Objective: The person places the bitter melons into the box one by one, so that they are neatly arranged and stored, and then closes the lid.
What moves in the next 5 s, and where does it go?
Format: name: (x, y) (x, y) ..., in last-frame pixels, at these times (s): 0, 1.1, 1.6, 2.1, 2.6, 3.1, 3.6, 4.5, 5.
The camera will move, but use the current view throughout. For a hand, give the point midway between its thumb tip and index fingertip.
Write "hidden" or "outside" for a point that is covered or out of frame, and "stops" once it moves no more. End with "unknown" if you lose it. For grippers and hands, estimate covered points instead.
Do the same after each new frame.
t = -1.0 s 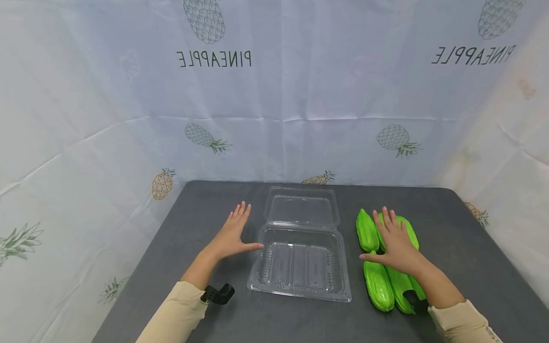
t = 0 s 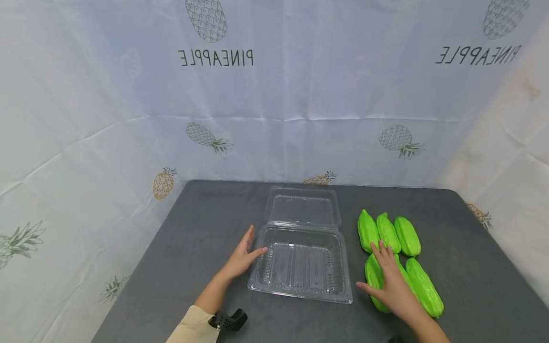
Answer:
green bitter melon: (377, 283) (377, 283) (376, 282) (372, 281) (369, 280) (371, 280) (371, 281) (362, 268) (342, 257)
left hand: (258, 239) (263, 250) unknown
right hand: (365, 265) (361, 277) (365, 279) (362, 279) (361, 278) (364, 277) (370, 270) (364, 256) (344, 246)

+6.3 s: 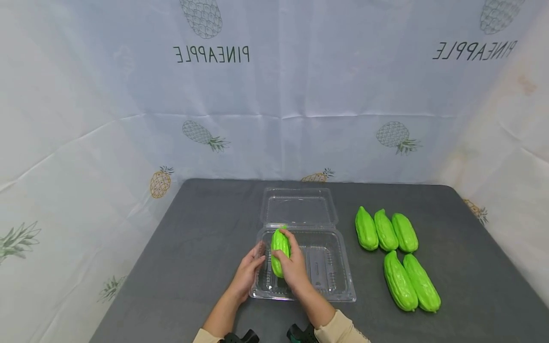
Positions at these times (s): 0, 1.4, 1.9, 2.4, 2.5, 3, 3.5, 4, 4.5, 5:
green bitter melon: (280, 252) (272, 267) stops
right hand: (275, 242) (265, 265) (264, 264) (268, 261) (269, 259) (289, 251) (314, 250) (338, 249) (371, 250) (390, 254)

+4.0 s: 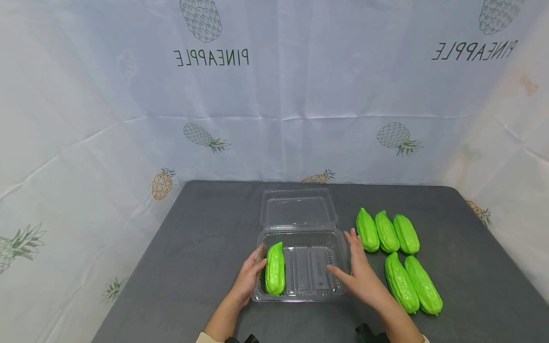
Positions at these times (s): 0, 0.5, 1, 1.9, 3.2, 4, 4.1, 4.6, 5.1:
green bitter melon: (401, 284) (401, 284) (401, 284) (398, 282) (387, 279) (389, 280) (389, 280) (381, 272) (370, 264)
right hand: (338, 250) (372, 251) (391, 256) (398, 269) (380, 276) (387, 272) (388, 270) (380, 259) (369, 251)

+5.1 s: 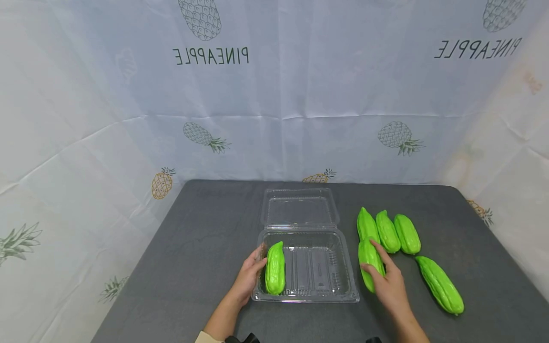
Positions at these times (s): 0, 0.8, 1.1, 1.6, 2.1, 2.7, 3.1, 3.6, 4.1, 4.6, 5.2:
green bitter melon: (371, 265) (340, 252) (326, 255) (305, 256) (296, 257) (290, 263) (290, 266) stops
right hand: (370, 252) (338, 241) (324, 246) (303, 246) (293, 248) (284, 254) (289, 257) (291, 260) (290, 257) (293, 253) (315, 239)

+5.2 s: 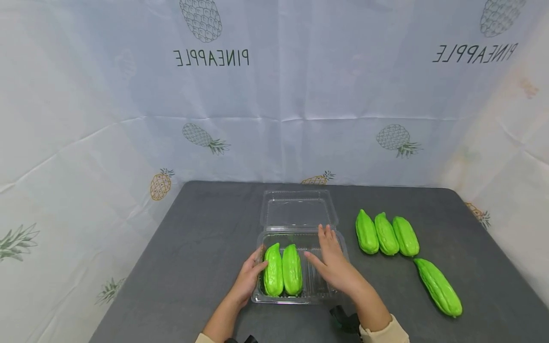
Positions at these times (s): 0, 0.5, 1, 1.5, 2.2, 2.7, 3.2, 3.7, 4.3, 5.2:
right hand: (314, 241) (345, 243) (373, 245) (396, 246) (432, 251) (436, 261) (429, 273) (432, 279) (438, 275) (438, 265)

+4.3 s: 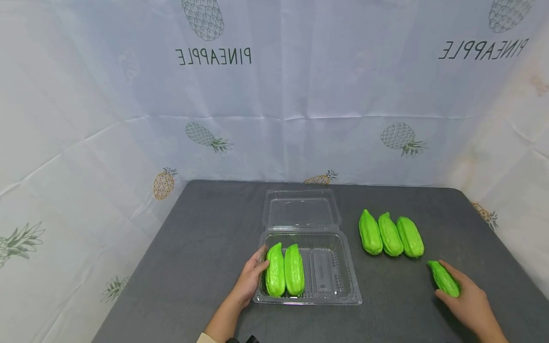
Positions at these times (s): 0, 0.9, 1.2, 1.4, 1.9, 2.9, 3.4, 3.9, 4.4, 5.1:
green bitter melon: (448, 285) (441, 280) (436, 278) (431, 274) (407, 267) (366, 253) (342, 253) (326, 258) (316, 262) (313, 266)
right hand: (444, 276) (443, 266) (438, 263) (433, 261) (408, 254) (366, 241) (342, 240) (324, 245) (314, 251) (311, 253)

